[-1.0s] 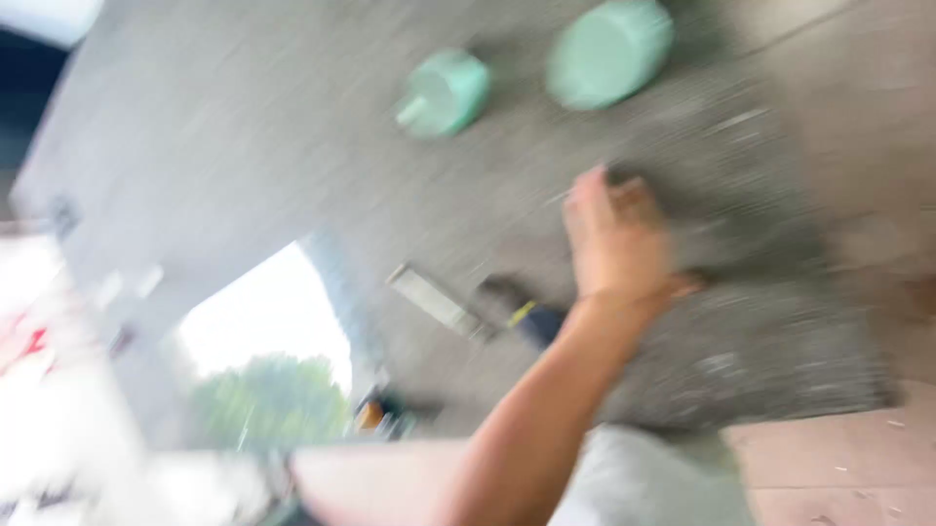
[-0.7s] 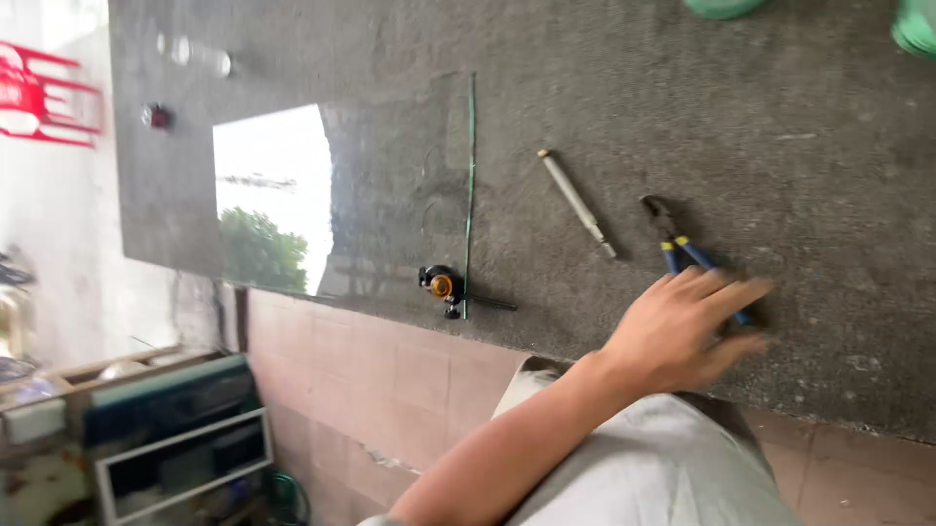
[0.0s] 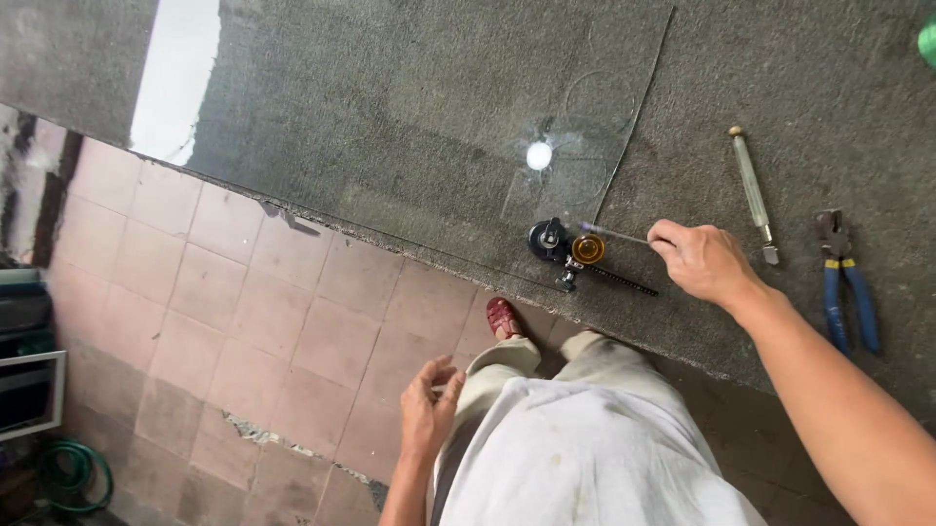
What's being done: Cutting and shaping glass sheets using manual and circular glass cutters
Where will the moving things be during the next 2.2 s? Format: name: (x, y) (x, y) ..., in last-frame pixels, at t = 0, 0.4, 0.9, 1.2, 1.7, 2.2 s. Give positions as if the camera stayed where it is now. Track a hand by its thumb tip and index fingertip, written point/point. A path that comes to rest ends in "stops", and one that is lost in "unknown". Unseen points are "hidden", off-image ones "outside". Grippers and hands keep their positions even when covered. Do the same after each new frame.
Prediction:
thin stick with purple swab tip: (611, 234) (587, 224) (547, 232) (519, 228) (525, 288) (558, 283)
left hand: (462, 376)/(452, 359) (459, 291)/(438, 275) (405, 107)/(353, 84) (416, 110)/(368, 84) stops
right hand: (658, 244)/(654, 245) (625, 229)/(621, 233) (564, 274)/(558, 272) (501, 256)/(494, 260) (520, 324)/(509, 325) (551, 309)/(540, 309)

